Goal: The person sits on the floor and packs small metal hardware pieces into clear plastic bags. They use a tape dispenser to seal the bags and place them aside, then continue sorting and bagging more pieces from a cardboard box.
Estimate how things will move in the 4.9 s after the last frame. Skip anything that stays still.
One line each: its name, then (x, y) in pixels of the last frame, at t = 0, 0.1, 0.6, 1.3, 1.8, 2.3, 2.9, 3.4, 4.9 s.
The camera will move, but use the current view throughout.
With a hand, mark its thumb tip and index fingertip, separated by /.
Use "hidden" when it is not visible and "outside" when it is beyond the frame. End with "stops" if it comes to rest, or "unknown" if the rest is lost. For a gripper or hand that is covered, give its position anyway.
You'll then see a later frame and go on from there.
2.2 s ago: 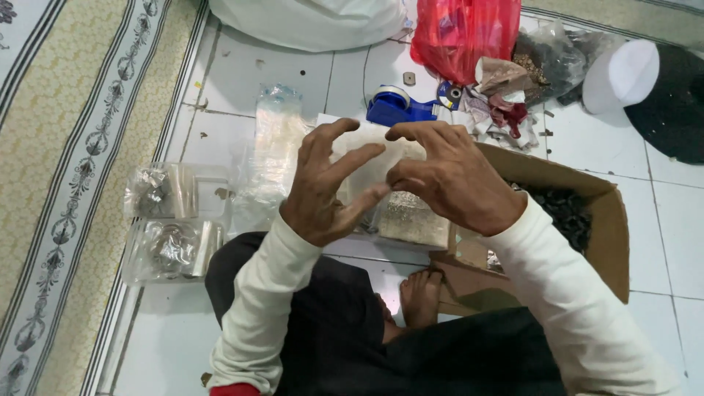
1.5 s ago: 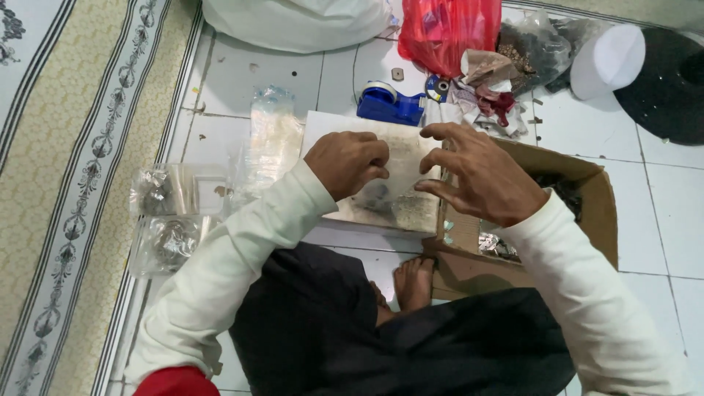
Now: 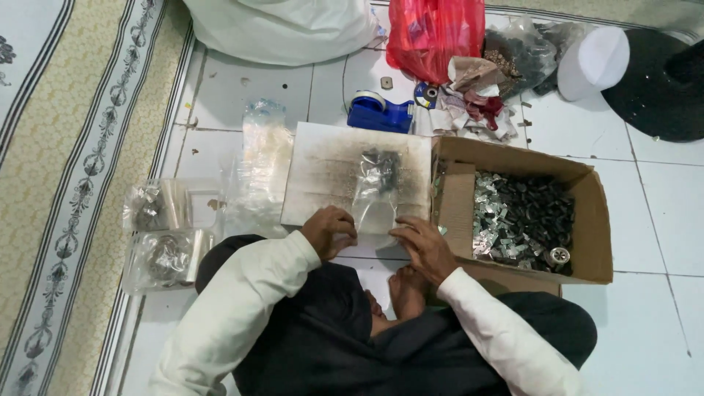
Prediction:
left hand: (357, 241)/(354, 238) (351, 255)/(353, 244) (359, 198)/(363, 178) (338, 242)/(360, 220) (348, 233)/(354, 231) (356, 219)/(347, 223) (357, 218)/(345, 216) (361, 222)/(362, 219) (356, 217)/(361, 215)
right hand: (400, 238)/(389, 232) (402, 241)/(391, 235) (381, 194)/(382, 165) (393, 241)/(383, 219) (388, 238)/(382, 230) (396, 227)/(398, 203) (393, 221)/(400, 199) (381, 229)/(387, 216) (392, 214)/(386, 209)

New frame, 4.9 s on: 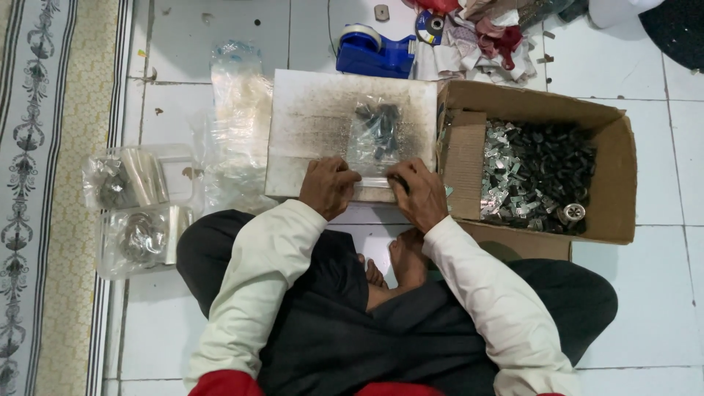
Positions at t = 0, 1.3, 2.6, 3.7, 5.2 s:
left hand: (351, 182)/(357, 180) (359, 175)/(359, 167) (360, 168)/(360, 163) (382, 189)/(391, 171) (377, 191)/(387, 172)
right hand: (392, 180)/(386, 174) (391, 176)/(388, 172) (398, 169)/(397, 167) (400, 166)/(405, 165) (393, 39)/(400, 39)

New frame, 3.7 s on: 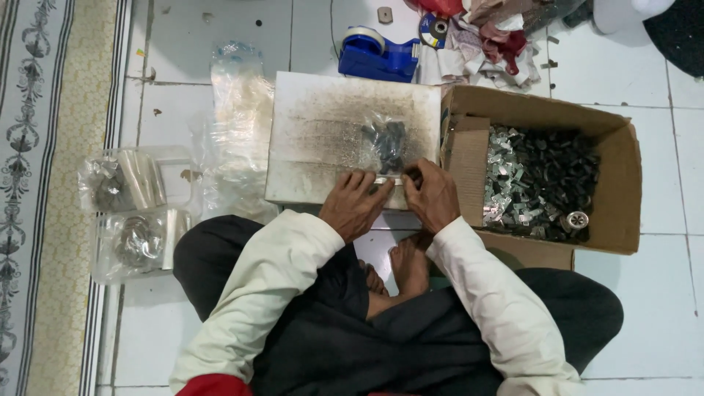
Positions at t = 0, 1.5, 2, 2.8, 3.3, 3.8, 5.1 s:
left hand: (385, 198)/(394, 180) (379, 200)/(390, 180) (381, 198)/(390, 180) (379, 199)/(388, 181) (379, 200)/(389, 181) (384, 207)/(397, 183) (391, 209)/(379, 212)
right hand: (404, 175)/(408, 174) (397, 45)/(404, 45) (416, 52)/(430, 32) (417, 56)/(429, 42) (456, 46)/(456, 23) (399, 144)/(388, 110) (385, 180)/(364, 152)

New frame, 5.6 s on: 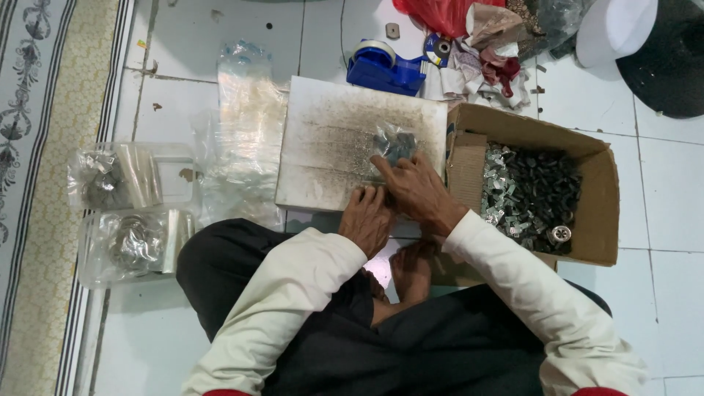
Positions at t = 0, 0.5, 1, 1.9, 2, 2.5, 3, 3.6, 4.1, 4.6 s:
clear plastic bag of dark metal pieces: (394, 152) (394, 150) (387, 159) (393, 159) (391, 159) (395, 161) (400, 175) (394, 182) (379, 182) (262, 174)
left hand: (391, 220)/(378, 218) (391, 221)/(381, 218) (393, 219)/(388, 207) (381, 195)/(385, 182) (375, 195)/(375, 190) (383, 193)/(382, 193) (377, 148)/(371, 144) (368, 157)/(365, 158) (351, 160)/(354, 162) (232, 153)/(234, 149)
right hand: (394, 179)/(373, 157) (394, 181)/(379, 161) (392, 179)/(388, 149) (423, 197)/(431, 184) (424, 199)/(429, 187) (401, 198)/(396, 202) (412, 193)/(405, 208) (399, 202)/(404, 210) (393, 190)/(401, 196) (270, 176)/(280, 180)

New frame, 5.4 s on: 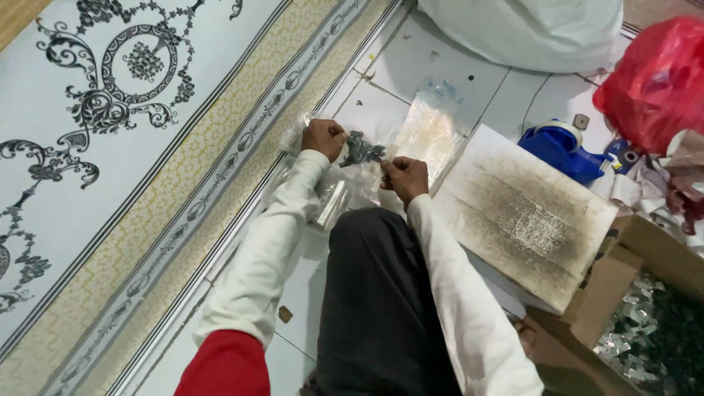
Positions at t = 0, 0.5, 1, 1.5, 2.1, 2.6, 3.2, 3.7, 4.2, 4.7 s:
clear plastic bag of dark metal pieces: (362, 157) (354, 164) (354, 173) stops
small dark metal piece: hidden hidden hidden hidden hidden hidden hidden hidden outside (550, 218)
small dark metal piece: hidden hidden hidden hidden hidden hidden hidden hidden outside (643, 308)
left hand: (343, 135)/(345, 132) (337, 144)/(334, 135) (483, 229)/(488, 214) (486, 248)/(495, 231) (488, 243)/(490, 233) (666, 347)/(679, 347) (658, 364)/(674, 367) (696, 358)/(697, 359) outside (555, 227)/(558, 217)
right hand: (382, 164)/(384, 167) (392, 185)/(396, 176) (514, 260)/(529, 246) (522, 295)/(533, 281) (546, 298)/(554, 286) outside (673, 382)/(674, 368) outside outside (632, 309)/(641, 298)

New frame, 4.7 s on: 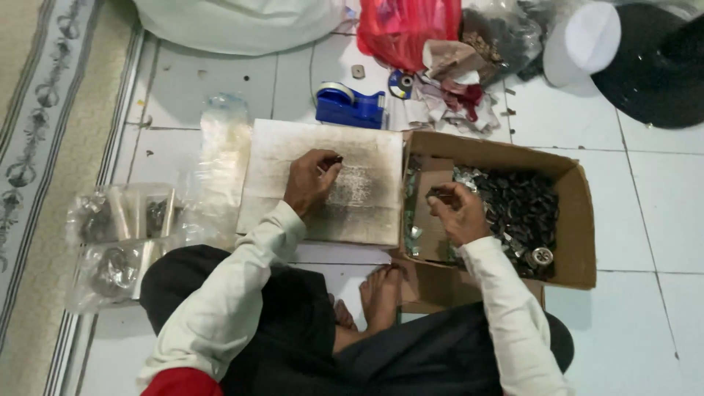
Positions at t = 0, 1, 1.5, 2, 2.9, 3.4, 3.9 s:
small dark metal piece: (336, 160) (286, 142) (285, 142) (286, 143) stops
small dark metal piece: (437, 192) (294, 141) (295, 141) (294, 140) (301, 142) stops
left hand: (340, 166)/(338, 156) (286, 147)/(284, 140) (287, 149)/(283, 140) (288, 149)/(282, 135) (472, 203)/(475, 195) (499, 219)/(497, 211) (495, 213)/(501, 208)
right hand: (430, 198)/(434, 186) (293, 148)/(293, 138) (296, 148)/(296, 138) (296, 149)/(298, 129) (539, 203)/(543, 197) (514, 209)/(509, 200) (514, 206)/(515, 201)

